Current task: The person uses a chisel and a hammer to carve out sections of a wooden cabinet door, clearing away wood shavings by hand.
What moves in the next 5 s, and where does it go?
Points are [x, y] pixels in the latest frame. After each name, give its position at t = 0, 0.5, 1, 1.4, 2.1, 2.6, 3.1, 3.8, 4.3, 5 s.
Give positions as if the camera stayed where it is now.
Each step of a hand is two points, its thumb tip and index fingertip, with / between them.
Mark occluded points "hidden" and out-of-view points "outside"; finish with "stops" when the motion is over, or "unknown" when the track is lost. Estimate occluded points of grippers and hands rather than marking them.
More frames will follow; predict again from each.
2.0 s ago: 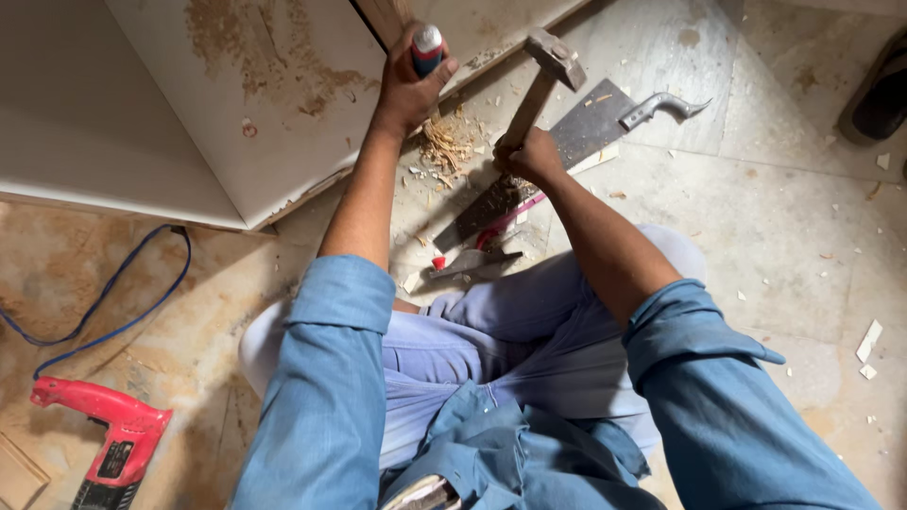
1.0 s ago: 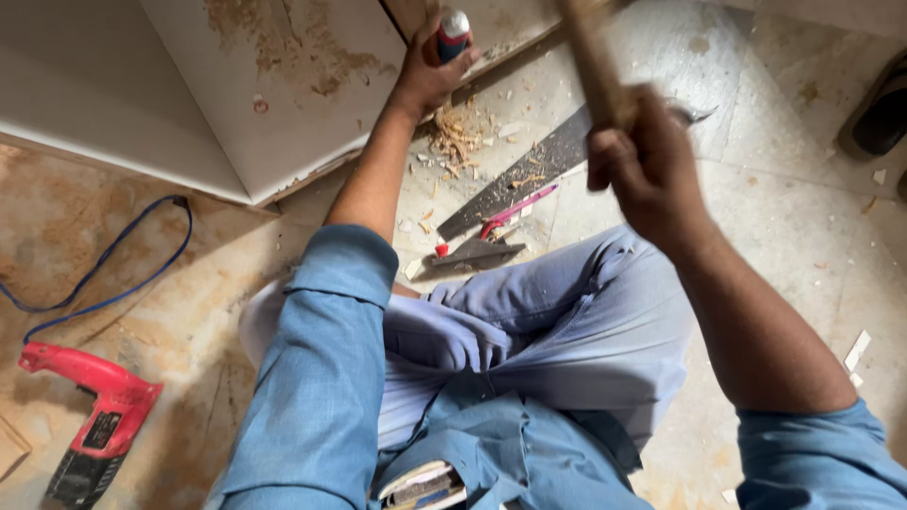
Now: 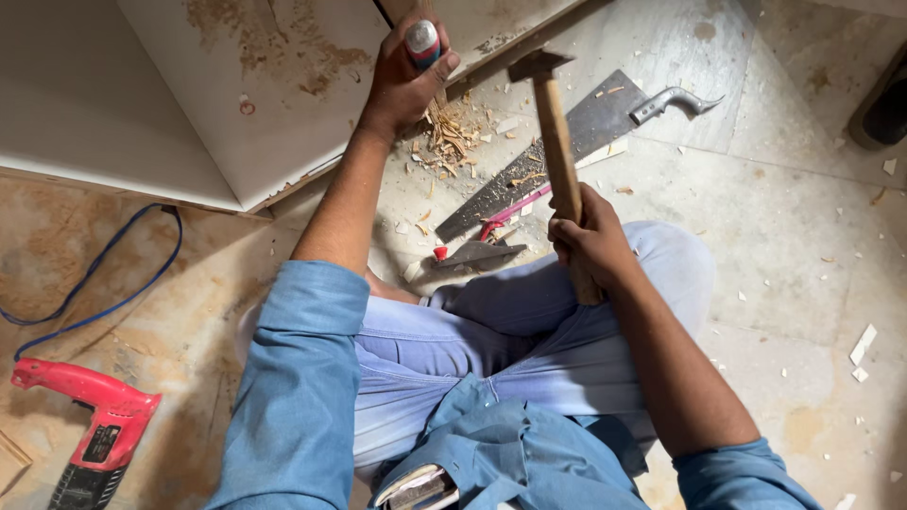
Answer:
wooden-handled hammer: [558, 153] [538, 150] [545, 101] [820, 105] [537, 90] [523, 92] [622, 115] [541, 84] [531, 94] [588, 65]
chisel with red and blue handle: [424, 55] [443, 77] [449, 67] [446, 66] [440, 56] [441, 55] [439, 57] [437, 60] [432, 55] [431, 54]
left hand: [460, 54]/[441, 45] [474, 81]/[460, 52] [480, 71]/[462, 55] [478, 69]/[458, 57] [472, 61]/[453, 57] [471, 61]/[456, 35] [468, 59]/[450, 54] [468, 66]/[452, 60] [464, 62]/[448, 53] [463, 58]/[447, 47]
right hand: [553, 218]/[554, 201] [544, 212]/[547, 207] [577, 168]/[591, 140] [673, 152]/[663, 134] [572, 166]/[593, 160] [564, 159]/[585, 153] [587, 142]/[581, 138] [563, 164]/[577, 166] [555, 168]/[571, 161] [584, 145]/[586, 144]

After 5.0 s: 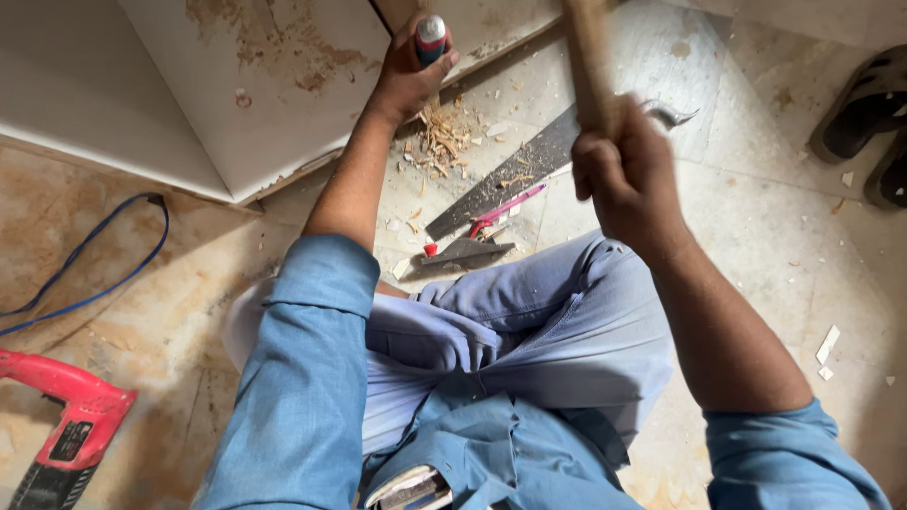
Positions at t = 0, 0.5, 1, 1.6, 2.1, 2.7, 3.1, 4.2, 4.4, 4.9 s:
wooden-handled hammer: [588, 57] [582, 68] [543, 74] [508, 132] [592, 147] [567, 153] [567, 157] [556, 160] [553, 161] [544, 133]
chisel with red and blue handle: [429, 48] [433, 50] [432, 47] [427, 65] [478, 156] [410, 71] [408, 63] [429, 64] stops
left hand: [460, 53]/[445, 43] [461, 53]/[446, 44] [458, 55]/[444, 47] [453, 68]/[447, 56] [498, 183]/[515, 177] [434, 82]/[428, 54] [437, 54]/[401, 27] [449, 55]/[424, 33] [453, 56]/[428, 33] [458, 55]/[443, 29]
right hand: [582, 132]/[582, 133] [583, 136]/[585, 141] [564, 147]/[570, 150] [521, 186]/[523, 191] [580, 169]/[569, 180] [557, 176]/[553, 187] [556, 177]/[552, 187] [546, 185]/[547, 192] [542, 186]/[543, 192] [543, 186]/[544, 176]

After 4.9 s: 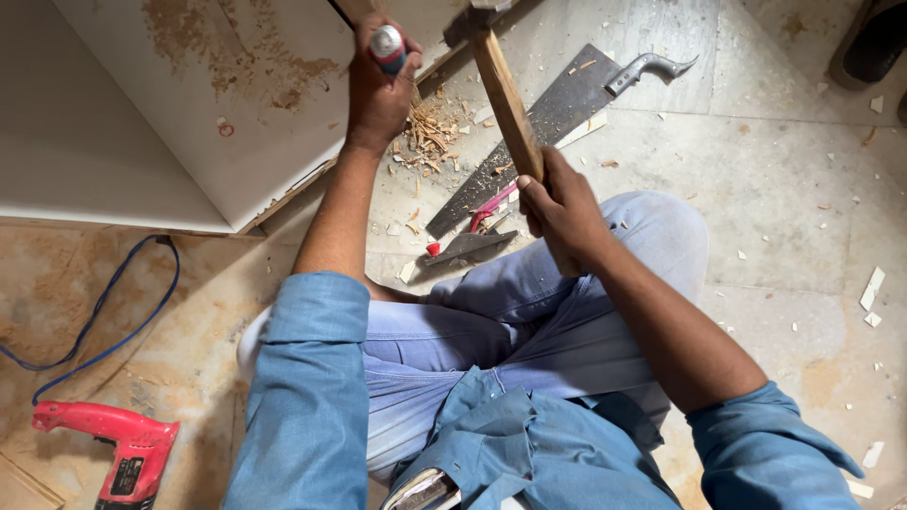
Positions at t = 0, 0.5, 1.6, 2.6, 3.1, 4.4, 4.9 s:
wooden-handled hammer: [514, 120] [495, 89] [493, 56] [567, 29] [784, 48] [489, 60] [621, 53]
chisel with red and blue handle: [391, 61] [391, 57] [379, 42] [391, 45] stops
right hand: [522, 176]/[523, 165] [535, 160]/[552, 153] [539, 121]/[564, 125] [521, 120]/[528, 93] [641, 109]/[622, 76] [522, 119]/[541, 107] [569, 82]/[561, 94]

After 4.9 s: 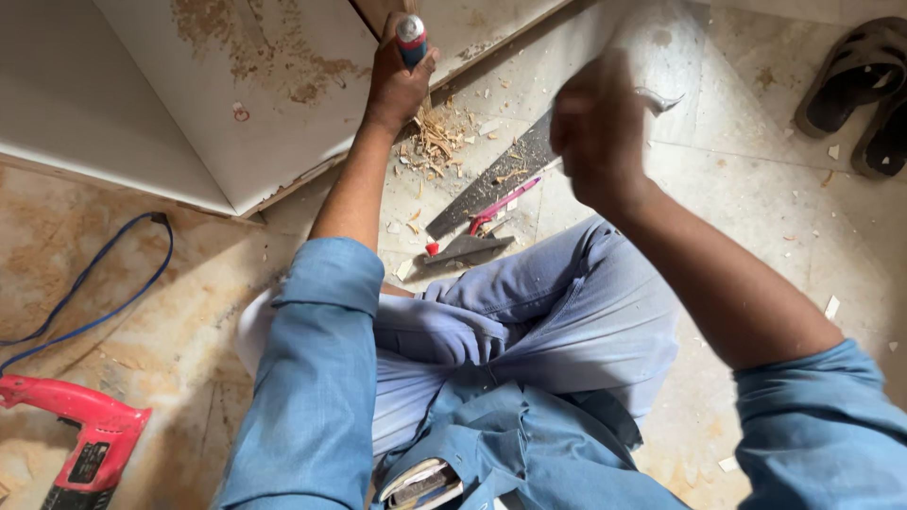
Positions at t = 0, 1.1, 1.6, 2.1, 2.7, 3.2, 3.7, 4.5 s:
wooden-handled hammer: [626, 50] [569, 142] [569, 145] [567, 144] [630, 71] [719, 49] [774, 61] [504, 60]
chisel with red and blue handle: [412, 51] [371, 57] [386, 71] [414, 76] [428, 57] [416, 49] stops
left hand: [435, 54]/[419, 36] [383, 60]/[368, 37] [409, 79]/[400, 68] [451, 71]/[428, 77] [459, 55]/[444, 57] [453, 48]/[431, 51] [447, 51]/[429, 47] [447, 50]/[432, 37]
right hand: [581, 71]/[572, 84] [565, 162]/[564, 174] [562, 165]/[562, 177] [559, 166]/[560, 177] [566, 129]/[568, 104] [605, 105]/[591, 101] [607, 96]/[605, 90] [549, 130]/[576, 133]

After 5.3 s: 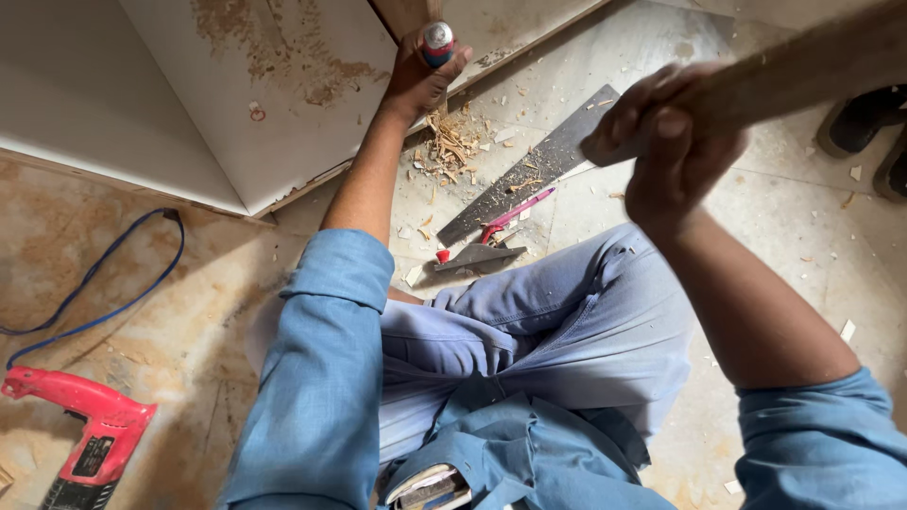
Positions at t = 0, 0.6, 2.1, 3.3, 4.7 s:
wooden-handled hammer: [787, 78] [625, 55] [558, 160] [589, 77] [486, 91]
chisel with red and blue handle: [437, 54] [433, 51] [401, 51] [430, 76] [413, 83]
left hand: [470, 51]/[452, 49] [466, 53]/[446, 45] [418, 49]/[402, 18] [449, 85]/[444, 57] [431, 89]/[426, 66]
right hand: [661, 105]/[634, 101] [549, 128]/[562, 126] [553, 178]/[552, 189] [575, 165]/[580, 151] [513, 169]/[533, 157]

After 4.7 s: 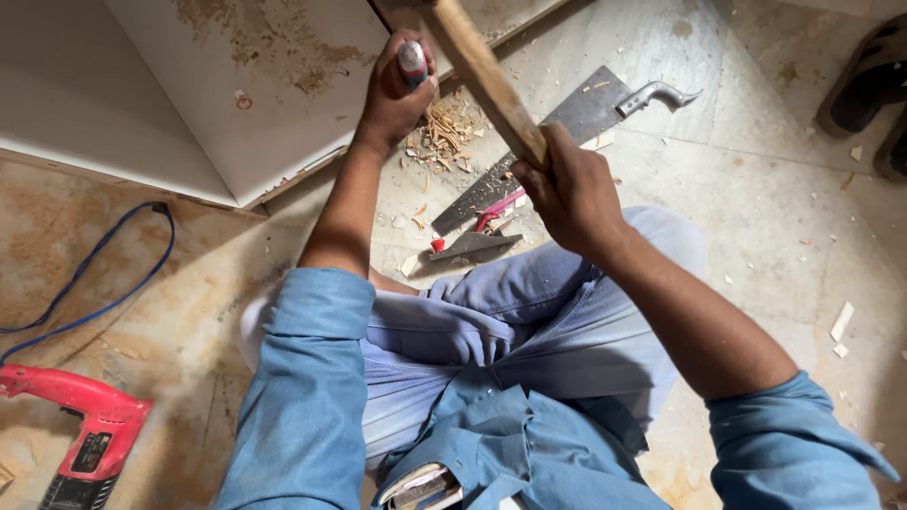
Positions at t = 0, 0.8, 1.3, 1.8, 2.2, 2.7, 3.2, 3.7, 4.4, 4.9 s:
wooden-handled hammer: [489, 85] [565, 139] [558, 148] [554, 149] [547, 110] [527, 77] [525, 83] [532, 82] [552, 81] [542, 78]
chisel with red and blue handle: [414, 74] [494, 151] [418, 36] [420, 49] [437, 45] [446, 45] [439, 43] [437, 41] stops
left hand: [433, 80]/[427, 56] [511, 168]/[514, 146] [434, 37]/[420, 5] [448, 48]/[428, 20] [457, 53]/[437, 10] [470, 56]/[452, 11] [462, 50]/outside [456, 48]/outside [460, 50]/[442, 17] [460, 49]/outside
right hand: [517, 165]/[538, 152] [559, 152]/[552, 168] [556, 158]/[546, 173] [551, 161]/[545, 173] [548, 160]/[552, 149] [567, 155]/[584, 153] [567, 145]/[585, 145] [566, 157]/[576, 163] [582, 159]/[596, 169] [580, 153]/[594, 158]

